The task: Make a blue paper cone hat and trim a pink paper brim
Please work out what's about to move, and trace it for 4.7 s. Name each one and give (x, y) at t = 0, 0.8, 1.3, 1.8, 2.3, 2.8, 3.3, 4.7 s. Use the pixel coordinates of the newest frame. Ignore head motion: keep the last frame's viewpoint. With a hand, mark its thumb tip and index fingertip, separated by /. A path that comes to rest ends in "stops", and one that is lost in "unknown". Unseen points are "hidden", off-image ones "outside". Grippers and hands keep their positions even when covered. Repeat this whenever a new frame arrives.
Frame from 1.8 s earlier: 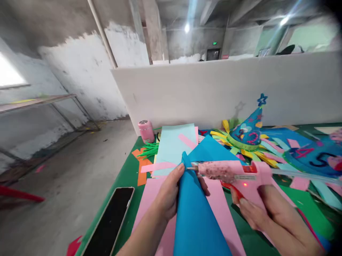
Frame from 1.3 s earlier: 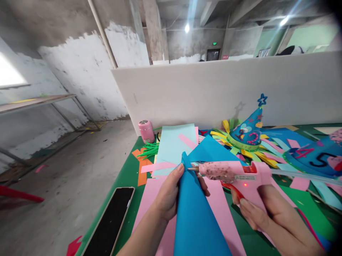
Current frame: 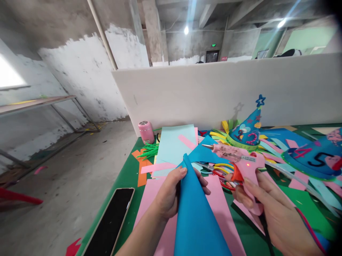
pink hot glue gun: (244, 161) (249, 167) (243, 176) (242, 177) (242, 178) (236, 166) (238, 172) (237, 167)
left hand: (188, 168)/(199, 176) (189, 172)/(195, 175) (191, 172)/(197, 174) (192, 172)/(199, 174) (191, 173)/(198, 173) (193, 176)/(198, 177) stops
right hand: (242, 178)/(251, 190) (250, 180)/(261, 193) (246, 189)/(256, 206) (242, 191)/(248, 206) (241, 191)/(239, 194) (238, 183)/(241, 196) (238, 189)/(241, 199) (237, 187)/(232, 176)

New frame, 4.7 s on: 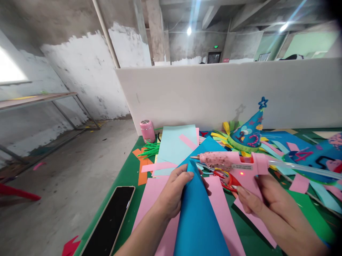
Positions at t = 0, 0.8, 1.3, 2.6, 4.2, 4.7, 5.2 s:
pink hot glue gun: (239, 167) (246, 179) (246, 175) hidden (307, 206) stops
left hand: (196, 176)/(200, 175) (196, 175)/(200, 173) (196, 175)/(200, 173) (192, 169)/(197, 168) (193, 167)/(196, 167) (197, 171)/(200, 170) (195, 172)/(198, 172)
right hand: (239, 187)/(234, 175) (244, 203)/(239, 189) (246, 194)/(245, 197) unknown

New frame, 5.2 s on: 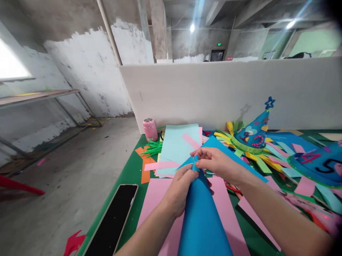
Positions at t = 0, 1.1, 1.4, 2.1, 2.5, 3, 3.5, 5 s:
left hand: (201, 173)/(204, 173) (200, 170)/(207, 170) (203, 168)/(205, 173) (202, 166)/(204, 172) (202, 168)/(201, 174) (197, 165)/(202, 170) (198, 165)/(201, 171) (202, 171)/(204, 175)
right hand: (196, 165)/(199, 163) (199, 170)/(197, 165) (200, 171)/(198, 165) (206, 161)/(200, 159) (198, 168)/(196, 161) (198, 169)/(196, 161) (199, 171)/(196, 162) (214, 161)/(210, 164)

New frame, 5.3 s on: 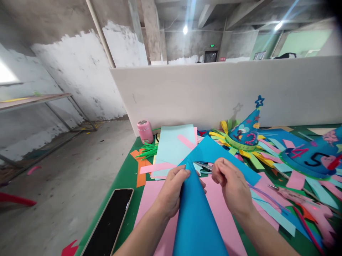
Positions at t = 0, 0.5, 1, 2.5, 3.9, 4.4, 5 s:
blue paper cone: (196, 213) (197, 214) (198, 219) (189, 207) (186, 191) stops
pink hot glue gun: (307, 204) (307, 204) (307, 204) (307, 204) (314, 208) (293, 207) (262, 206)
large pink paper sheet: (170, 231) (170, 231) (170, 231) (170, 231) (170, 231) (191, 248) (186, 247)
left hand: (194, 171)/(196, 176) (195, 173)/(197, 176) (194, 172)/(196, 174) (194, 176)/(186, 158) (179, 247)/(181, 233) outside outside
right hand: (216, 161)/(218, 178) (202, 167)/(203, 158) (205, 154)/(205, 149) (179, 204)/(193, 158) (317, 220)/(327, 220) unknown

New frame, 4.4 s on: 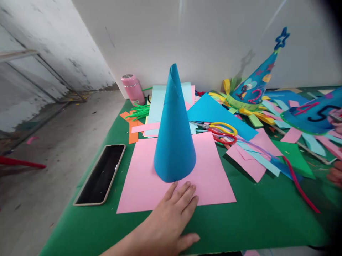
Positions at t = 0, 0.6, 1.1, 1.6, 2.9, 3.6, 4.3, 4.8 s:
pink hot glue gun: (282, 153) (254, 150) (234, 161) (234, 164) (235, 163) stops
left hand: (194, 239)/(201, 198) (197, 244)/(200, 203) (192, 232)/(203, 213) (147, 160)/(146, 150) (183, 145)/(181, 118) (186, 145)/(178, 108) (178, 147)/(175, 109) (200, 140)/(164, 108)

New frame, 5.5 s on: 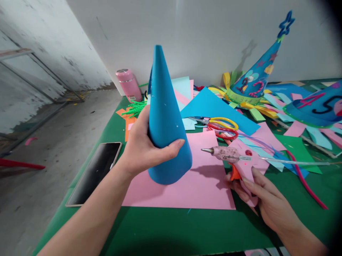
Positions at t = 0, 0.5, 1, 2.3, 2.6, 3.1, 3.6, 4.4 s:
blue paper cone: (166, 124) (167, 123) (166, 121) (169, 114) (168, 112) (168, 113) (168, 112) (164, 111)
pink hot glue gun: (239, 158) (240, 158) (241, 161) (217, 189) (214, 189) (212, 188) stops
left hand: (183, 143)/(169, 114) (189, 140)/(165, 115) (185, 137)/(166, 115) (188, 136)/(166, 117) (189, 133)/(165, 116) (188, 133)/(166, 116) (190, 133)/(166, 116) (188, 132)/(162, 117)
right hand: (241, 176)/(235, 175) (241, 177)/(236, 176) (242, 180)/(240, 180) (226, 214)/(217, 194) (223, 212)/(214, 193) (221, 213)/(213, 196) (219, 211)/(212, 198) (220, 211)/(212, 195)

